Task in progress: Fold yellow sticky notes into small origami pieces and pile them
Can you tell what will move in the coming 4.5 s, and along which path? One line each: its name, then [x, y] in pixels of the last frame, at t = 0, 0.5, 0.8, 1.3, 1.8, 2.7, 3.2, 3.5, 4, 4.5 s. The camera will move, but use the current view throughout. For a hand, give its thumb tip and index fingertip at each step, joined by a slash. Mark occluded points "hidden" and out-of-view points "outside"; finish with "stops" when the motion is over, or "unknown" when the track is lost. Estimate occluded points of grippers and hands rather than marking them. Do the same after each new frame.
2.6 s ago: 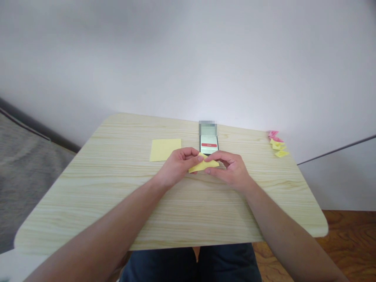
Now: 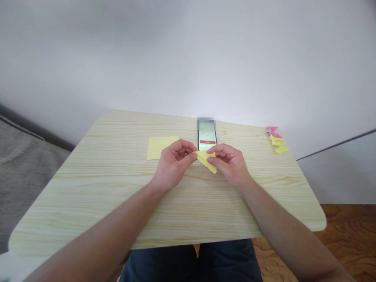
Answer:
left hand: [200, 155]/[196, 152] [201, 158]/[199, 156] [200, 158]/[198, 156] [203, 156]/[201, 160] [202, 156]/[201, 160] [202, 157]/[200, 162] [200, 154]/[197, 160] [202, 154]/[200, 159] [202, 156]/[200, 163] [206, 159]/[203, 163]
right hand: [209, 160]/[208, 154] [208, 158]/[207, 154] [208, 159]/[207, 156] [207, 159]/[206, 156] [208, 159]/[207, 156] [208, 157]/[208, 158] [208, 157]/[207, 160] [207, 158]/[210, 164] [207, 159]/[208, 165] [203, 166]/[213, 171]

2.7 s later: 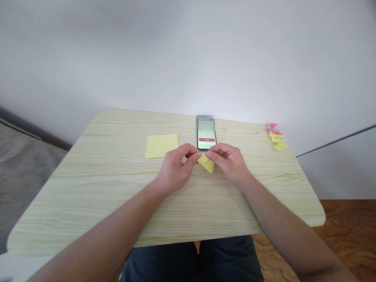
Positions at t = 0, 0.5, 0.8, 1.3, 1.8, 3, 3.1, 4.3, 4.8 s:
left hand: [201, 155]/[199, 159] [199, 152]/[196, 157] [201, 152]/[199, 157] [201, 154]/[199, 161] [205, 157]/[202, 161] [202, 158]/[201, 160] [203, 158]/[202, 159] [203, 165]/[203, 155] [205, 166]/[204, 154]
right hand: [207, 155]/[207, 156] [207, 154]/[206, 158] [206, 156]/[209, 162] [206, 156]/[208, 163] [202, 164]/[212, 168] [202, 164]/[207, 172] [202, 163]/[207, 171] [208, 158]/[207, 161] [208, 158]/[206, 163]

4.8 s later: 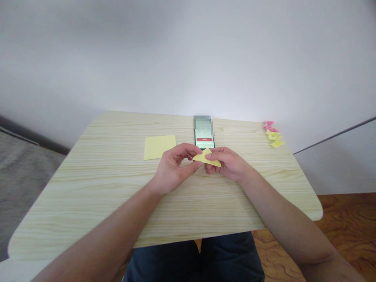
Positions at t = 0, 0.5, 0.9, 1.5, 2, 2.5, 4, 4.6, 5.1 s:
partly folded yellow sticky note: [206, 158] [206, 159] [204, 160] [209, 170] [209, 190] [207, 194] stops
left hand: [203, 165]/[201, 153] [200, 165]/[201, 156] [197, 165]/[202, 160] [200, 176]/[205, 172] [200, 198]/[203, 198] [200, 204]/[200, 204] [199, 201]/[197, 203] [200, 199]/[195, 202] [202, 201]/[205, 198]
right hand: [206, 158]/[203, 162] [205, 160]/[205, 164] [202, 161]/[204, 165] [213, 183]/[213, 173] [216, 199]/[213, 194] [216, 202]/[215, 200] [211, 199]/[211, 199] [218, 196]/[217, 196] [218, 200]/[217, 197]

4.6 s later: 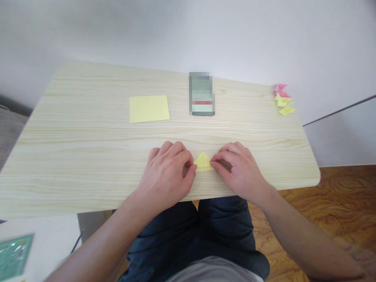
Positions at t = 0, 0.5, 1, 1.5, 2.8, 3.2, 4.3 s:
partly folded yellow sticky note: [203, 161] [204, 162] [206, 163] [205, 163] [203, 162] [203, 165] [203, 148]
left hand: [194, 166]/[190, 168] [197, 167]/[200, 165] [202, 164]/[201, 166] [199, 164]/[201, 166] [190, 165]/[195, 167] [191, 170]/[197, 171] [195, 145]/[196, 145]
right hand: [214, 163]/[213, 163] [214, 167]/[214, 164] [213, 168]/[215, 166] [216, 165]/[214, 165] [208, 166]/[216, 166] [221, 167]/[213, 167] [211, 145]/[210, 143]

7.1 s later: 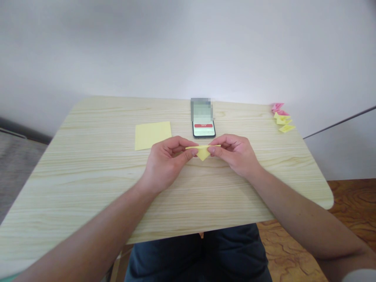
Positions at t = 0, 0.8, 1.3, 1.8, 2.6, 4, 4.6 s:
left hand: [202, 152]/[198, 148] [204, 153]/[201, 152] [204, 153]/[202, 154] [198, 149]/[197, 152] [194, 144]/[192, 147] [202, 154]/[198, 160] [197, 152]/[193, 157]
right hand: [209, 150]/[209, 147] [206, 154]/[205, 153] [206, 155]/[205, 155] [207, 153]/[207, 151] [211, 148]/[211, 151] [208, 152]/[208, 149] [210, 150]/[209, 144]

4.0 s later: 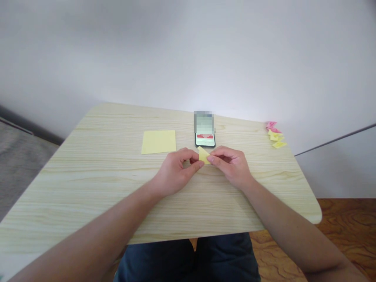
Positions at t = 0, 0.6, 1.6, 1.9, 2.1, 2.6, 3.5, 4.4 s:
left hand: [203, 162]/[199, 167] [198, 160]/[195, 165] [198, 160]/[193, 165] [198, 159]/[197, 162] [195, 159]/[201, 155] [198, 159]/[201, 160] [198, 160]/[203, 159] [200, 160]/[202, 162]

